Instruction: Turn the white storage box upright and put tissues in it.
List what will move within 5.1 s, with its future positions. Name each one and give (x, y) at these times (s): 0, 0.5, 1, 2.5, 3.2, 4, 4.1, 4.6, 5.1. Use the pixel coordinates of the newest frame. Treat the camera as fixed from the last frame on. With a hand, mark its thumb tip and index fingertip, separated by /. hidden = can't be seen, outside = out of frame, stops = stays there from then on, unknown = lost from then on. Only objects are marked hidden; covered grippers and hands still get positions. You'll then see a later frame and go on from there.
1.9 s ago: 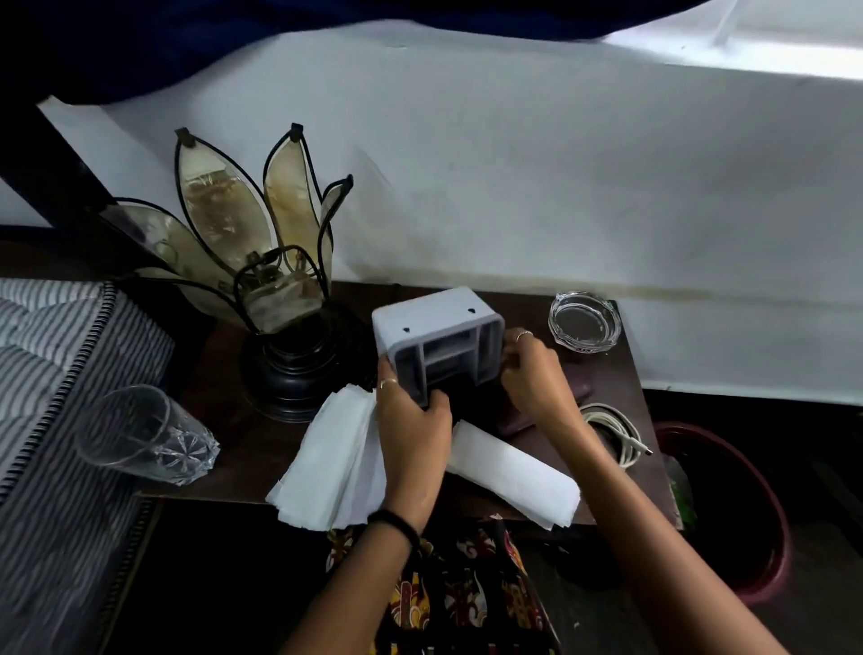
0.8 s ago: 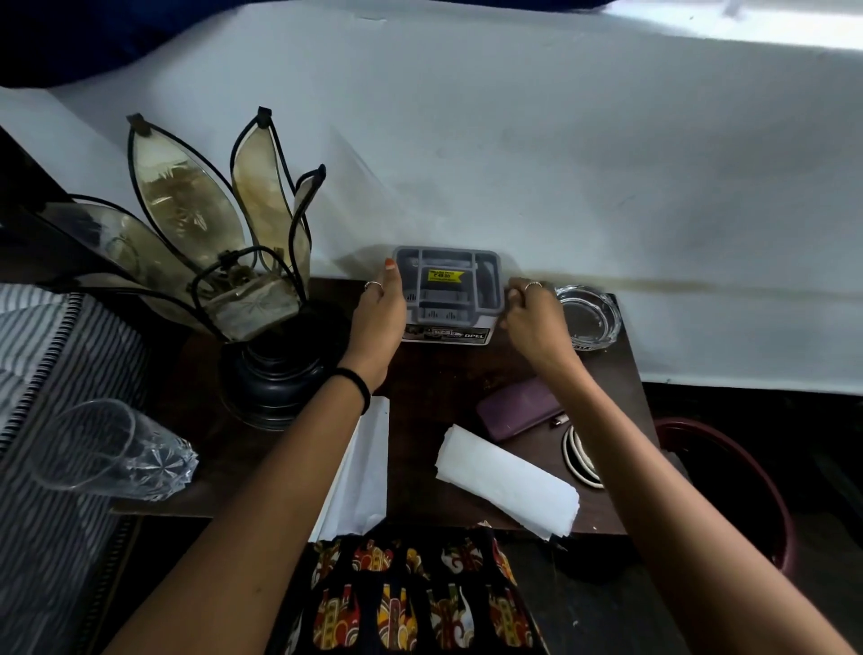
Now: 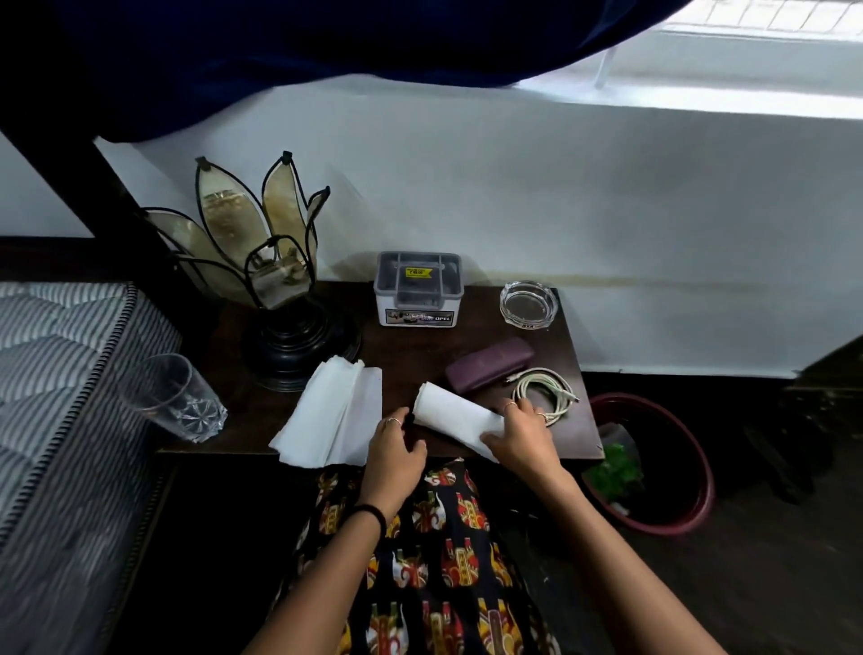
narrow folded white tissues: (458, 417) (465, 410) (484, 262) (455, 249) (453, 248) (457, 253) (457, 259) (447, 257) (447, 257)
left hand: (421, 435)/(405, 403) (423, 420)/(390, 393) (424, 414)/(408, 395) (426, 405)/(410, 387) (464, 326)/(455, 295) (474, 311)/(457, 279) (469, 318)/(453, 289) (314, 409)/(300, 396) (343, 393)/(315, 399)
right hand: (484, 436)/(498, 407) (482, 411)/(485, 404) (500, 262)/(503, 248) (481, 242)/(474, 223) (460, 241)/(465, 226) (464, 261)/(464, 253) (463, 265)/(465, 262) (418, 362)/(426, 354) (345, 400)/(378, 399)

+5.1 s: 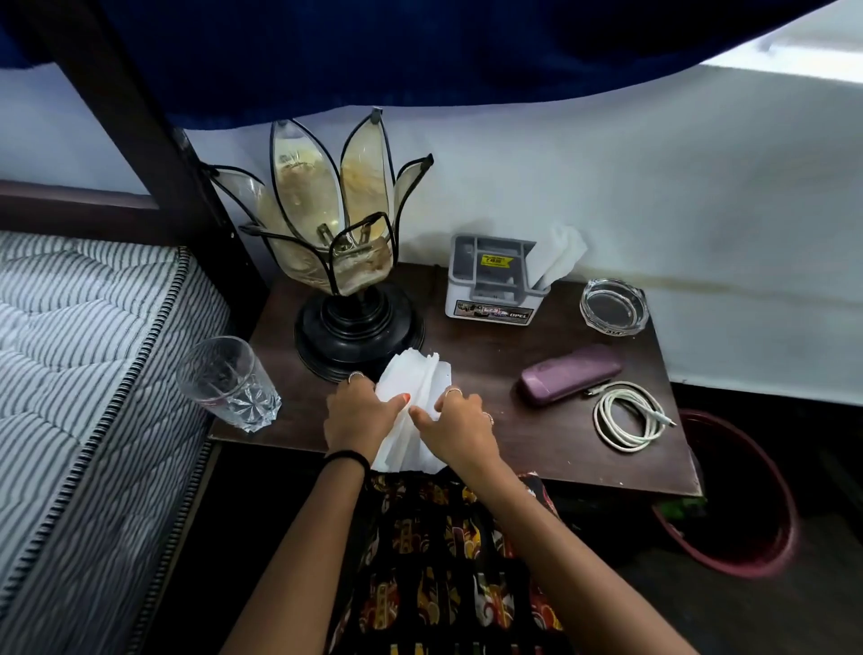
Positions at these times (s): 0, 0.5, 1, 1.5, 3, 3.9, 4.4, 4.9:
wide stack of white tissues: (411, 409) (402, 404) (455, 400) (478, 385) (529, 306) (502, 201) (467, 213) (468, 232)
left hand: (408, 393)/(375, 396) (399, 389)/(389, 393) (446, 369)/(445, 355) (452, 373)/(444, 353) (474, 379)/(463, 354) (483, 403)/(464, 376) stops
right hand: (412, 403)/(443, 402) (416, 406)/(407, 411) (467, 380)/(453, 379) (521, 396)/(509, 376) (524, 309)/(523, 302) (504, 222)/(508, 217) (465, 241)/(471, 241) (454, 263)/(486, 260)

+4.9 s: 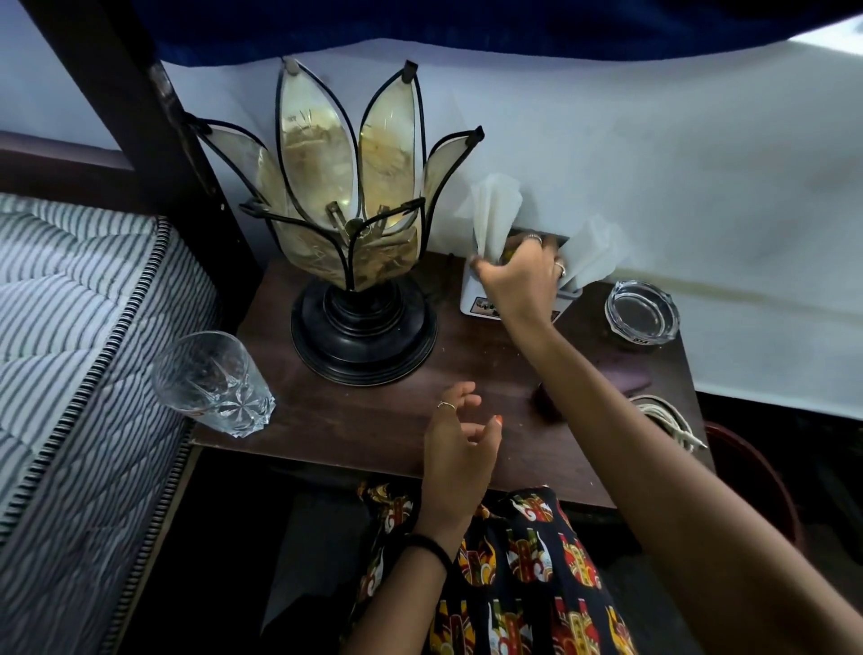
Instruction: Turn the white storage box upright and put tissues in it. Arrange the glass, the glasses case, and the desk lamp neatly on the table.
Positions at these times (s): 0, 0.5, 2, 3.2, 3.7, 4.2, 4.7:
clear drinking glass: (214, 384) (214, 384) (440, 388) (665, 282) (660, 288) stops
left hand: (497, 416)/(477, 382) (385, 431)/(383, 405) (345, 419)/(347, 404) (429, 395)/(425, 374) (420, 396)/(417, 376) (473, 413)/(467, 388) (548, 435)/(532, 374)
right hand: (474, 254)/(509, 253) (381, 357)/(382, 347) (452, 426)/(459, 412) (654, 286)/(669, 297) (649, 296)/(668, 299) (640, 406)/(641, 378) (609, 405)/(593, 354)

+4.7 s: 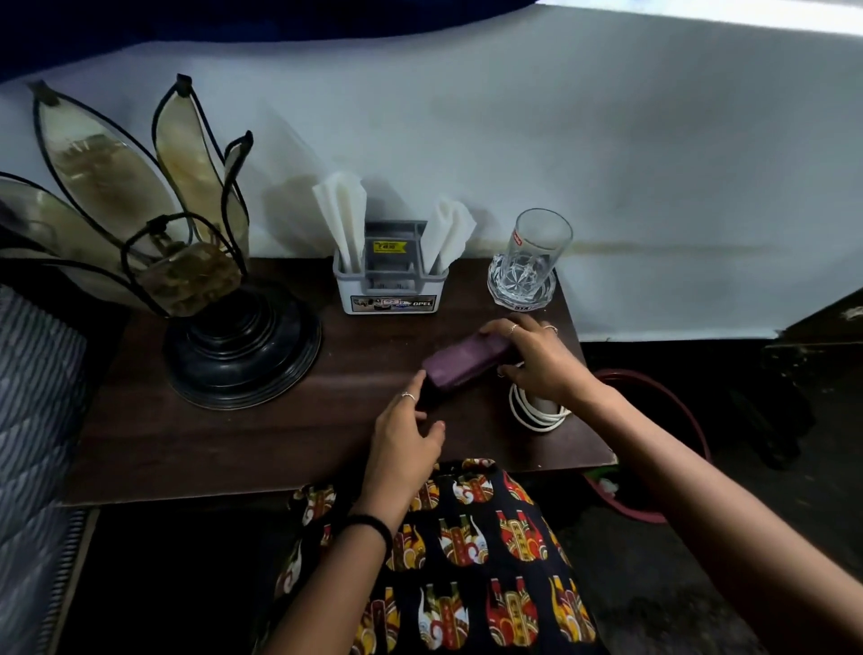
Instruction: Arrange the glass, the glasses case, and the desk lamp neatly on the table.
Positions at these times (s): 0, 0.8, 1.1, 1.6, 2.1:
purple glasses case: (469, 359) (416, 356) (410, 347) stops
left hand: (441, 419)/(418, 362) (399, 382)/(353, 346) (391, 364)/(346, 330) (280, 356)/(212, 338) (254, 335)/(175, 311)
right hand: (504, 376)/(482, 330) (446, 337)/(461, 334) (451, 336)/(465, 336) (384, 364)/(381, 360) (280, 399)/(261, 337)

